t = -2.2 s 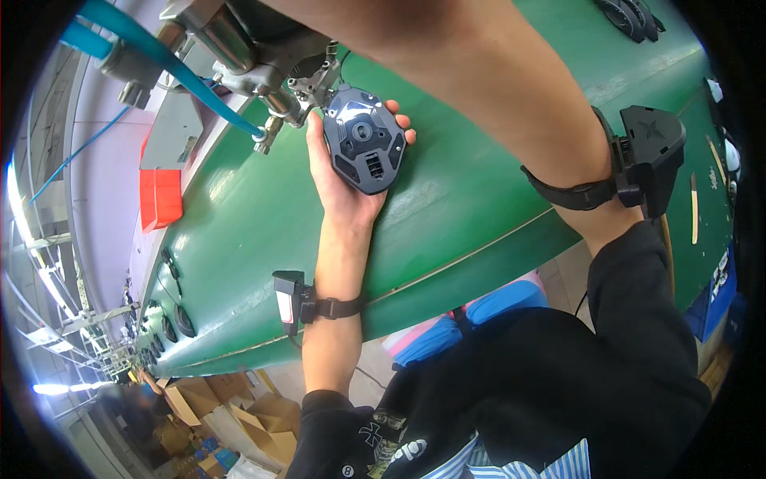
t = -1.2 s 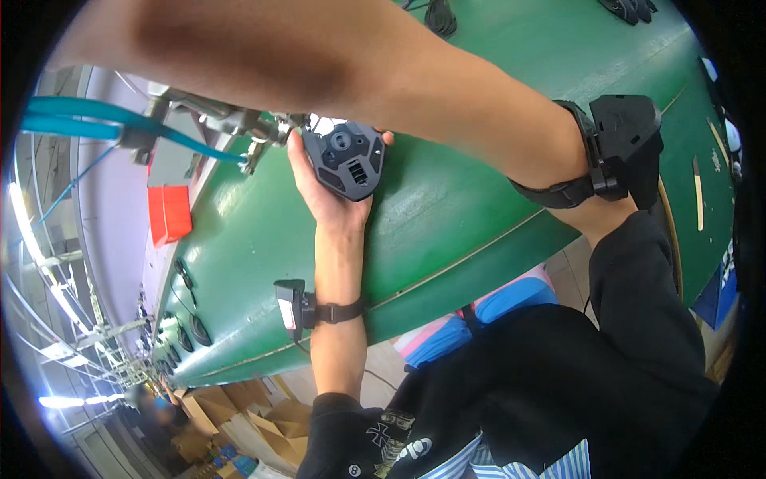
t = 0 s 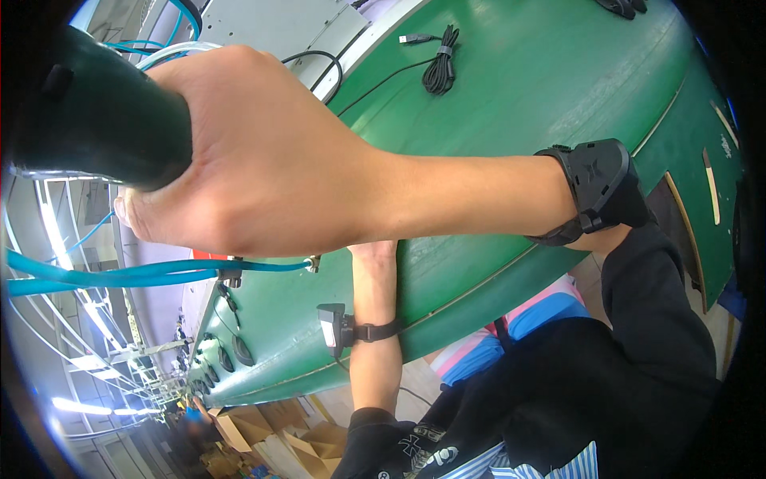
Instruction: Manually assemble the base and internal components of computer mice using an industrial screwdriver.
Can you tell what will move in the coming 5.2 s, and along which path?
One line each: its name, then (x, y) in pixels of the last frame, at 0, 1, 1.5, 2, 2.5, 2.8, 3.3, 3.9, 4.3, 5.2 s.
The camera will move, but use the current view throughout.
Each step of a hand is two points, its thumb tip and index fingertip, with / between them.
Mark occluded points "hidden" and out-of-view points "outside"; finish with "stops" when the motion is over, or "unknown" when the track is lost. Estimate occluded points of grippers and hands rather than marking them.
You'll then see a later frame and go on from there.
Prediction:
black wired mouse: (359, 228) (417, 167) (450, 134) (450, 134) (450, 134) (450, 134) (450, 134) (453, 131) (430, 151) (467, 67)
green industrial screwdriver: (132, 132) (201, 6) (270, 10) hidden hidden (107, 355) stops
left hand: (325, 193)/(351, 162) (313, 182)/(322, 154) (372, 170)/(367, 146) (400, 155)/(415, 142) (383, 141)/(386, 133) (402, 135)/(394, 124) (408, 150)/(394, 135) (415, 158)/(402, 143) stops
right hand: (158, 209)/(168, 185) (88, 27)/outside unknown

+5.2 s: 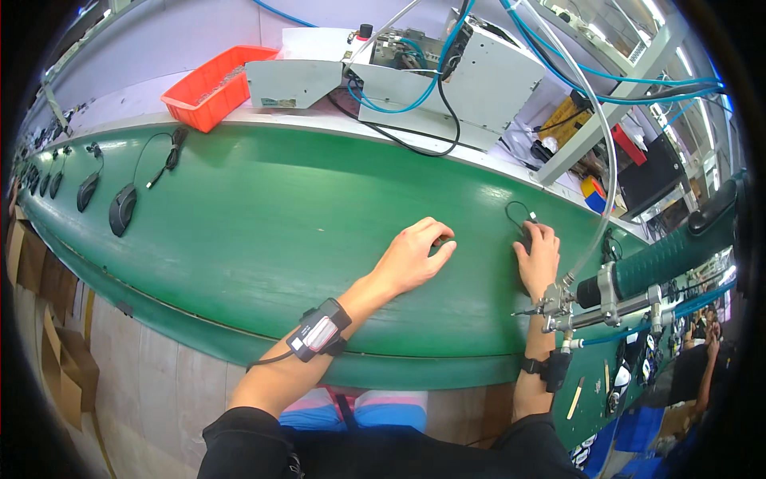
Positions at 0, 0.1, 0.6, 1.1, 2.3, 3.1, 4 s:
black wired mouse: (528, 243) (529, 241) (570, 261) stops
left hand: (452, 246)/(449, 238) (452, 246)/(448, 236) (473, 289)/(474, 206) (472, 307)/(480, 206) (475, 306)/(478, 206) (476, 299)/(478, 208) unknown
right hand: (515, 246)/(526, 223) (514, 242)/(528, 215) (475, 295)/(480, 212) (471, 313)/(486, 208) (474, 306)/(482, 210) (475, 298)/(482, 210) unknown

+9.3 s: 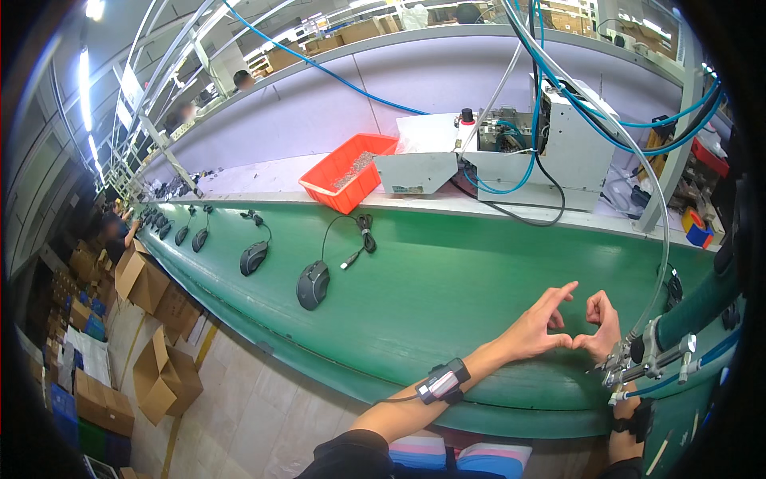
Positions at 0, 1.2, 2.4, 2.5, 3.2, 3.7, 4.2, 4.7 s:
left hand: (571, 351)/(573, 281) (570, 344)/(580, 304) (570, 344)/(580, 306) (570, 344)/(580, 306) (568, 344)/(577, 300) (557, 319)/(562, 280) (400, 282)/(394, 251) (330, 278)/(317, 262)
right hand: (570, 349)/(592, 312) (567, 342)/(588, 334) (567, 344)/(586, 338) (567, 344)/(586, 338) (564, 342)/(585, 338) (557, 333)/(575, 335) (545, 346)/(559, 345) (544, 344)/(557, 343)

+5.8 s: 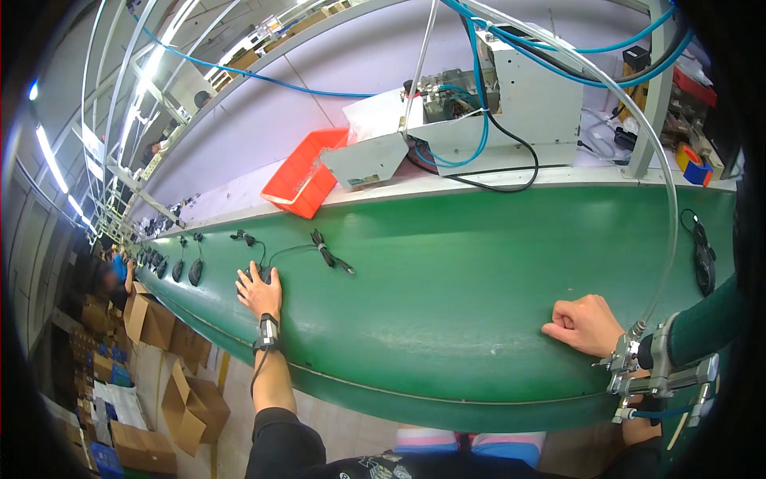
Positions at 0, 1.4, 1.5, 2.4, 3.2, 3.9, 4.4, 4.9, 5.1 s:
green industrial screwdriver: (704, 329) (704, 329) (704, 329) (704, 329) (704, 329) (726, 242) hidden (676, 336) hidden
black wired mouse: (266, 279) (277, 283) (277, 283) (306, 286) (440, 341) (444, 349) (453, 345) (456, 339) (533, 301)
black wired mouse: (248, 279) (260, 272) (260, 271) (291, 268) (423, 314) (437, 321) stops
left hand: (272, 271)/(250, 264) (285, 272)/(269, 263) (285, 271)/(271, 263) (320, 274)/(306, 262) (449, 348)/(444, 317) (456, 353)/(448, 324) (459, 349)/(441, 317) (460, 298)/(455, 289) (503, 242)/(533, 248)
right hand: (545, 331)/(565, 326) (549, 328)/(565, 325) (549, 327)/(565, 325) (537, 321)/(547, 320) (543, 314)/(555, 311) unknown

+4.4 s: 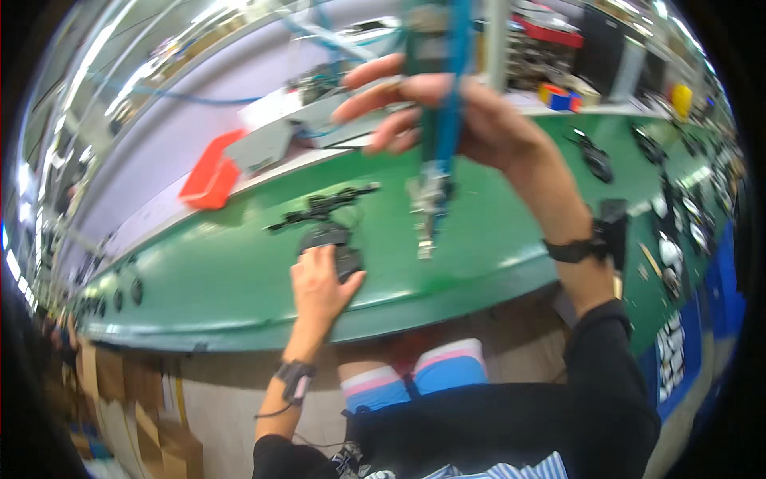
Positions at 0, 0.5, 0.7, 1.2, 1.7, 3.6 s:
green industrial screwdriver: (436, 102) (459, 137) (484, 120) (486, 108) (487, 125) hidden
black wired mouse: (345, 263) (336, 252) (385, 196) (402, 206) (397, 208) (436, 236)
left hand: (357, 276)/(332, 249) (338, 224)/(336, 225) (355, 170)/(383, 172) (370, 180)/(404, 182) (364, 183)/(404, 184) (428, 188)/(443, 197)
right hand: (416, 78)/(355, 87) (399, 101)/(378, 102) (455, 74)/(434, 82) (464, 56)/(433, 62) (464, 71)/(436, 77) unknown

